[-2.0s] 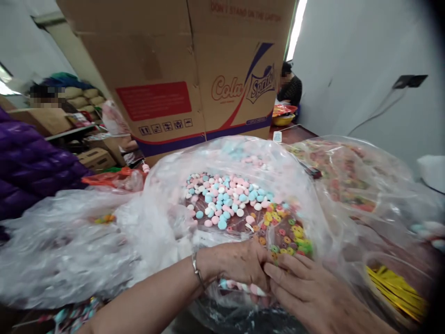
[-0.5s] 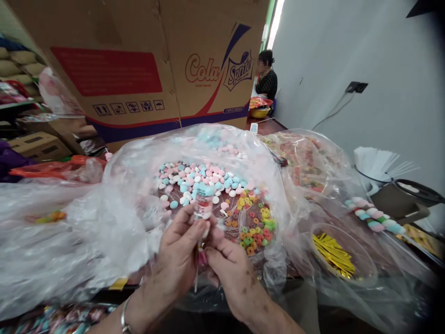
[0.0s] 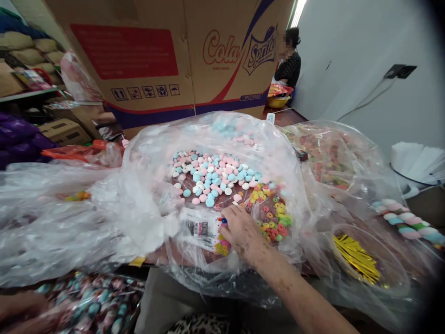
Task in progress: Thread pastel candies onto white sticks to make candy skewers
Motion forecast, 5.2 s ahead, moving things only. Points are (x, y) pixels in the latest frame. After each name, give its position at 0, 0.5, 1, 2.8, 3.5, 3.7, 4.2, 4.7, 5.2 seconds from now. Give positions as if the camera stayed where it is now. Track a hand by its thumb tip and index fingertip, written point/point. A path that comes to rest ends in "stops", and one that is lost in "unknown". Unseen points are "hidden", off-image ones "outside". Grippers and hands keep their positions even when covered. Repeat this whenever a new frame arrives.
printed clear candy wrapper: (202, 229) (204, 232) (215, 239) (229, 242) (224, 244) (220, 244) (218, 242) (218, 244) (219, 257)
pastel candy skewer with green rings: (408, 231) (408, 231) (408, 231) (401, 225) (280, 236) (279, 248) (273, 244) (264, 245) (251, 249)
right hand: (224, 225)/(221, 222) (226, 216)/(219, 216) (228, 216)/(224, 218) outside (357, 256)/(338, 245) (359, 261)/(337, 250) (348, 261)/(329, 249) (340, 261)/(322, 252) (306, 246)/(295, 250)

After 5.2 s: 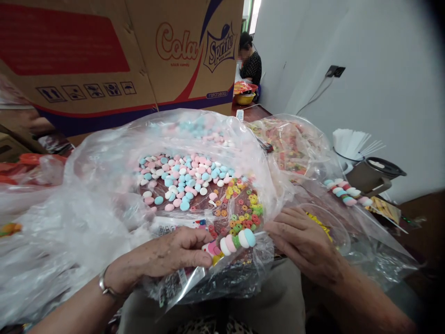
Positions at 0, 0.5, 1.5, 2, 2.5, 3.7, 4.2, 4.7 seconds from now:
printed clear candy wrapper: (193, 263) (198, 262) (191, 259) (192, 255) (196, 247) (205, 244) (182, 252) (172, 240)
pastel candy skewer with green rings: (228, 245) (222, 249) (215, 251) (204, 248) (204, 242) (207, 242) (183, 250) (173, 236)
left hand: (215, 263)/(212, 264) (220, 266)/(223, 258) (208, 279)/(217, 261) (217, 270)/(231, 247) (217, 258)/(226, 244) (221, 216)/(211, 233) (194, 218)/(190, 238) (171, 210)/(176, 221)
right hand: (271, 232)/(263, 238) (261, 232)/(267, 248) (257, 236)/(255, 246) (244, 241)/(246, 254) (244, 241)/(245, 256) unknown

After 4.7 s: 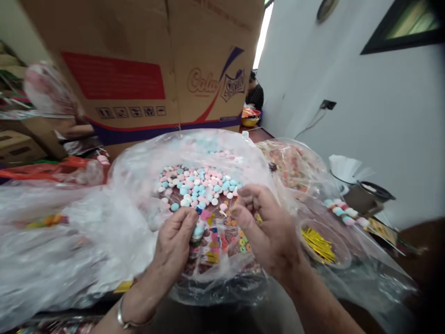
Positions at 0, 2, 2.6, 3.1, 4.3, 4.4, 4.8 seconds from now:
printed clear candy wrapper: (197, 238) hidden (226, 247) (229, 252) (214, 255) (213, 256) (213, 262)
pastel candy skewer with green rings: (197, 235) hidden (227, 247) (230, 251) (215, 255) (214, 256) (214, 263)
left hand: (198, 212)/(199, 222) (245, 250)/(250, 261) (239, 246)/(232, 259) (244, 239)/(237, 252) (235, 238)/(234, 239) (235, 242)/(235, 244) (230, 259)/(233, 261)
right hand: (226, 213)/(228, 202) (257, 250)/(262, 261) (321, 236)/(306, 226) (329, 224)/(319, 220) (240, 238)/(232, 237) (239, 238)/(234, 240) (236, 249)/(233, 253)

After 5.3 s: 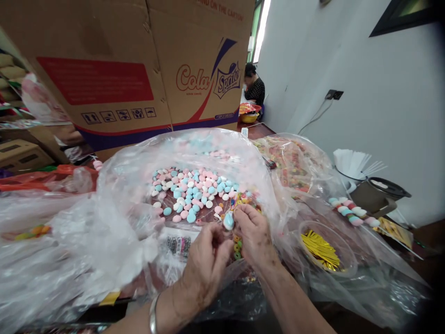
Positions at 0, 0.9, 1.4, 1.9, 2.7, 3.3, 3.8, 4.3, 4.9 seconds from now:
printed clear candy wrapper: (227, 225) (183, 227) hidden hidden hidden hidden hidden hidden hidden
pastel candy skewer with green rings: (228, 223) (184, 230) hidden hidden hidden hidden hidden hidden hidden
printed clear candy wrapper: (182, 245) (182, 245) (182, 245) (187, 250) (198, 257) (218, 257) (217, 258) (216, 259) (209, 259)
pastel candy skewer with pink end: (349, 213) (349, 213) (349, 213) (349, 213) (349, 213) (349, 213) (352, 211) (354, 215) (266, 239)
left hand: (224, 231)/(225, 228) (189, 223)/(184, 216) unknown
right hand: (234, 211)/(233, 221) (196, 242)/(195, 250) (205, 238)/(201, 235) (204, 225)/(202, 234) (213, 228)/(212, 237) (234, 232)/(246, 252) (366, 220)/(358, 222) (397, 239)/(388, 242) (322, 256)/(307, 246)

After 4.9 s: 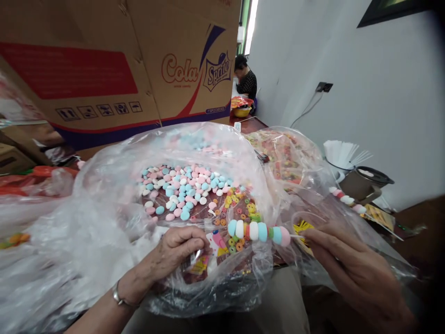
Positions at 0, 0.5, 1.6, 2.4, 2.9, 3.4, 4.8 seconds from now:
printed clear candy wrapper: (202, 256) (200, 257) (201, 252) (186, 275) (200, 276) (201, 264) (196, 274)
pastel candy skewer with pink end: (259, 232) (248, 241) (236, 237) (226, 251) (226, 263) (217, 256) (205, 266)
left hand: (204, 242)/(206, 250) (199, 241)/(203, 243) (201, 235)/(201, 240) (216, 267)/(214, 269) (228, 278)/(225, 274) (223, 265)/(226, 259) (214, 283)/(220, 274)
right hand: (312, 245)/(297, 236) (311, 253)/(293, 241) (291, 250)/(275, 248) (273, 243)/(266, 250) (266, 247)/(269, 261) (263, 248)/(266, 266) (247, 251)/(240, 253)

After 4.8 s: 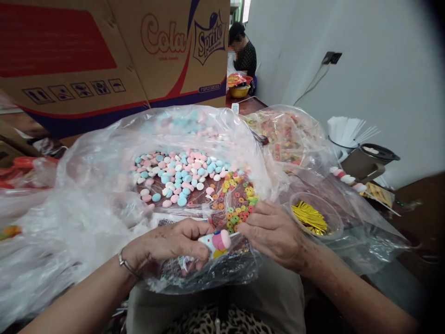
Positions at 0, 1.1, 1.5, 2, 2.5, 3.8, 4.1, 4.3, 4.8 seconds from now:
printed clear candy wrapper: (193, 256) (200, 251) (204, 239) (193, 261) (195, 263) hidden hidden hidden hidden
pastel candy skewer with pink end: (202, 249) (201, 250) (204, 237) (193, 261) (195, 263) (217, 237) (215, 238) (217, 240) (217, 243)
left hand: (211, 264)/(217, 255) (228, 221)/(222, 237) (219, 205)/(212, 219) (217, 238)/(219, 239) (218, 239)/(218, 252) (227, 236)/(218, 250) (227, 236)/(216, 250) (227, 237)/(218, 254) (228, 241)/(218, 256)
right hand: (244, 232)/(237, 234) (232, 218)/(237, 231) (212, 221)/(223, 227) (214, 236)/(212, 225) (224, 223)/(220, 235) (314, 215)/(301, 212) (313, 210)/(295, 202) (315, 209)/(297, 201) (318, 213)/(296, 198)

